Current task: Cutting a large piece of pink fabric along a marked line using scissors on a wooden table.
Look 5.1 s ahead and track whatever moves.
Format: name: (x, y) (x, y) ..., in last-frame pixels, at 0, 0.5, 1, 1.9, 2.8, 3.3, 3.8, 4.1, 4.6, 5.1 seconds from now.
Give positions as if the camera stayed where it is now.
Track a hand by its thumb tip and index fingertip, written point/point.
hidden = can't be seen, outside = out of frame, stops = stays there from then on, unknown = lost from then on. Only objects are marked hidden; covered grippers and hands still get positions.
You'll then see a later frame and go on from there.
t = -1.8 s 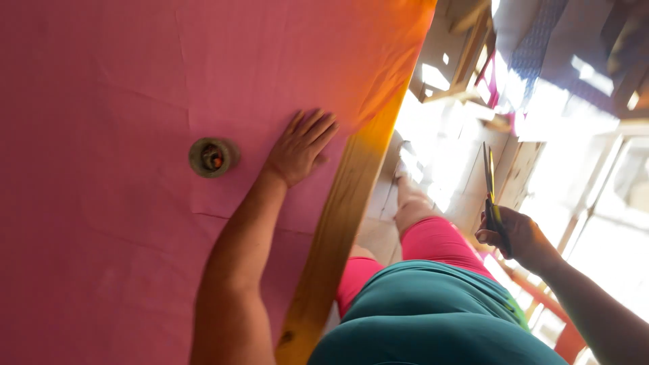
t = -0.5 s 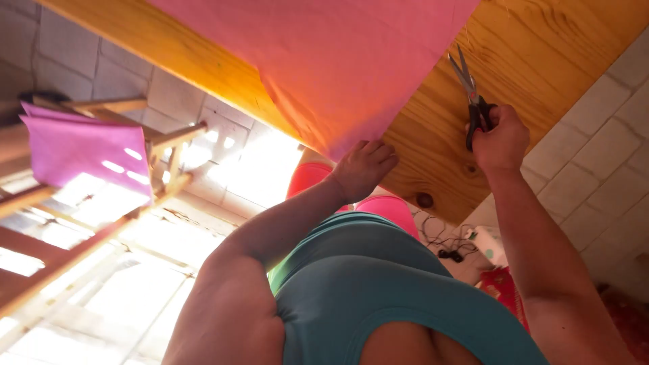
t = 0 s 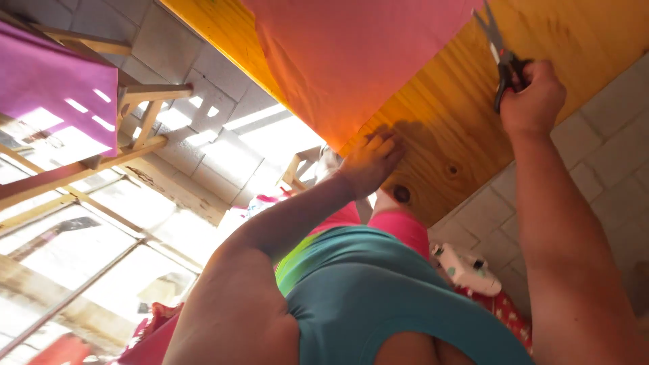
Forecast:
black-handled scissors: (502, 59) (553, 2) (567, 22) (503, 9) (486, 7) (482, 6) (478, 7) (467, 13) (460, 20) (451, 29)
large pink fabric sheet: (350, 46) (350, 46) (350, 46) (350, 46) outside outside outside outside stops
left hand: (396, 159)/(407, 148) (428, 172)/(430, 155) (426, 126)/(425, 116) (429, 50)/(429, 45) (421, 45)/(432, 51) stops
right hand: (513, 79)/(519, 78) (557, 29)/(564, 28) (571, 57)/(575, 39) (538, 20)/(543, 10) (525, 9)/outside (521, 7)/outside (518, 8)/outside (505, 17)/outside (497, 24)/(509, 8) (485, 34)/(501, 13)

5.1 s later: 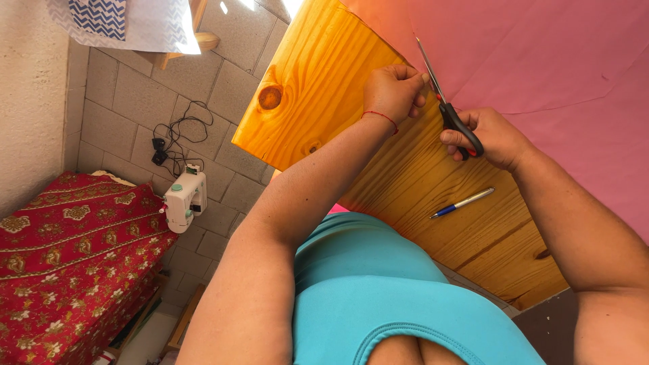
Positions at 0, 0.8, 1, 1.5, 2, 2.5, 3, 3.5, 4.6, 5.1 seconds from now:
black-handled scissors: (444, 102) (438, 91) (435, 84) (432, 80) (427, 69) (428, 61) (423, 52) (418, 43) (416, 23) (415, 16)
large pink fabric sheet: (542, 81) (532, 73) (533, 71) (530, 69) (529, 67) (530, 68) (529, 64) (530, 63) (530, 58) (530, 57)
left hand: (427, 75)/(425, 85) (406, 36)/(396, 58) (399, 30)/(391, 49) (398, 32)/(388, 51) (398, 34)/(388, 52) (401, 41)/(395, 56) (400, 42)/(395, 57) (400, 43)/(393, 58) (397, 45)/(393, 61) (397, 48)/(393, 64)
right hand: (439, 137)/(455, 145) (435, 125)/(448, 136) (432, 119)/(444, 128) (427, 115)/(440, 127) (421, 106)/(437, 119) (413, 96)/(426, 108) (408, 87)/(421, 101) (402, 78)/(415, 95) (401, 57)/(411, 78) (402, 49)/(410, 73)

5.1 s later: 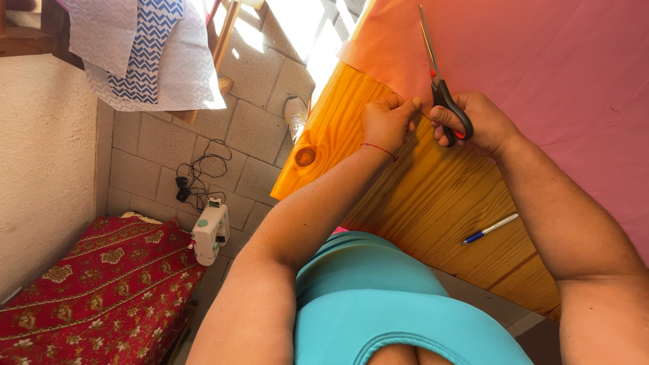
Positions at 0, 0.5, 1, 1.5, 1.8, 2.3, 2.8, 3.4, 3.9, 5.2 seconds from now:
black-handled scissors: (435, 78) (437, 72) (436, 71) (437, 73) (431, 95) (403, 88) (386, 68) (384, 72) (384, 67) (394, 56)
large pink fabric sheet: (542, 98) (542, 97) (541, 97) (542, 100) (541, 101) (501, 76) (490, 68) (486, 77) stops
left hand: (418, 100)/(415, 113) (419, 99)/(416, 113) (420, 100)/(416, 113) (419, 99)/(415, 113) (395, 83)/(387, 94) outside outside (400, 29)/(381, 10) (399, 29)/(382, 17) (398, 34)/(380, 18)
right hand: (426, 107)/(434, 124) (427, 102)/(436, 119) (425, 101)/(434, 119) (427, 101)/(435, 121) (423, 121)/(428, 138) (384, 115)/(384, 128) (360, 85)/(357, 103) (354, 94)/(355, 106) (355, 84)/(352, 99) (364, 72)/(363, 87)

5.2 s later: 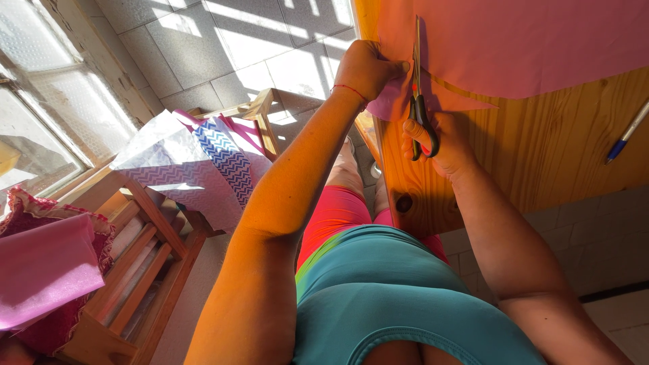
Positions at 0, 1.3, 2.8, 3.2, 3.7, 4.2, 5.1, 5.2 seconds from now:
black-handled scissors: (417, 91) (417, 72) (420, 39) (423, 25) (427, 13) (427, 2) outside outside
large pink fabric sheet: (514, 44) (515, 37) (519, 25) (519, 23) (520, 18) outside outside outside
right hand: (404, 123)/(410, 128) (406, 102)/(408, 118) (410, 64)/(407, 91) (413, 52)/(412, 74) (417, 37)/(417, 68) (414, 26)/(419, 59) (409, 21)/(417, 55) (408, 22)/(416, 55)

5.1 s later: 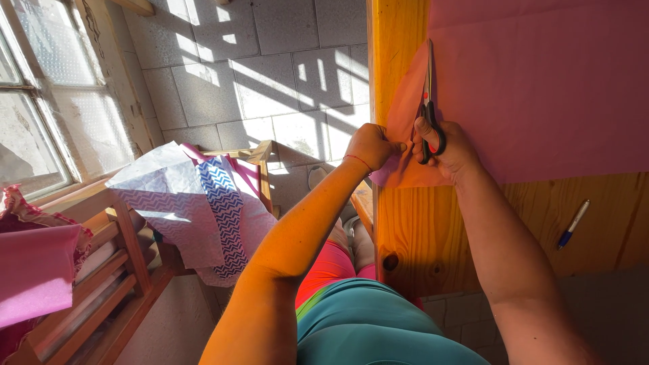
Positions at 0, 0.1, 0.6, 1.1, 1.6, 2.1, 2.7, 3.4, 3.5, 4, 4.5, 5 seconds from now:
black-handled scissors: (427, 99) (428, 100) (426, 109) (428, 104) (424, 106) (427, 94) (430, 90) (430, 83) (431, 80) (430, 84) (432, 81) (432, 73)
large pink fabric sheet: (522, 89) (522, 95) (524, 120) (520, 118) (514, 88) (515, 83) (513, 80) (512, 77) stops
left hand: (401, 146)/(393, 149) (402, 145)/(393, 148) (392, 155)/(385, 159) (393, 128)/(388, 130) (416, 59)/(414, 59) (408, 60)/(412, 68) (414, 56)/(411, 69) (415, 54)/(407, 70) (410, 58)/(407, 70) stops
right hand: (415, 114)/(417, 139) (414, 114)/(417, 139) (412, 116)/(415, 139) (414, 108)/(414, 137) (419, 124)/(412, 151) (417, 114)/(414, 139) (417, 112)/(421, 137) (420, 107)/(420, 131) (420, 103)/(421, 131) (418, 107)/(421, 126) (419, 104)/(425, 123) (424, 93)/(425, 121)

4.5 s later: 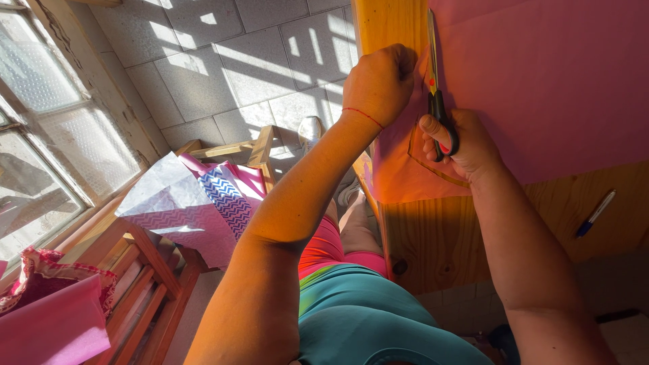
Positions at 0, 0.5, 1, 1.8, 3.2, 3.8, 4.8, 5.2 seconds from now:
black-handled scissors: (435, 87) (434, 80) (434, 75) (436, 77) (436, 68) (436, 63) (438, 55) (437, 52)
left hand: (409, 65)/(406, 80) (410, 68)/(404, 81) (404, 71)/(405, 80) (408, 67)/(406, 80) (400, 75)/(408, 76) stops
right hand: (421, 118)/(428, 134) (425, 108)/(428, 133) (427, 103)/(426, 132) (430, 105)/(430, 136) (421, 98)/(435, 124) (422, 93)/(428, 117) (427, 80)/(429, 110) (427, 78)/(430, 110)

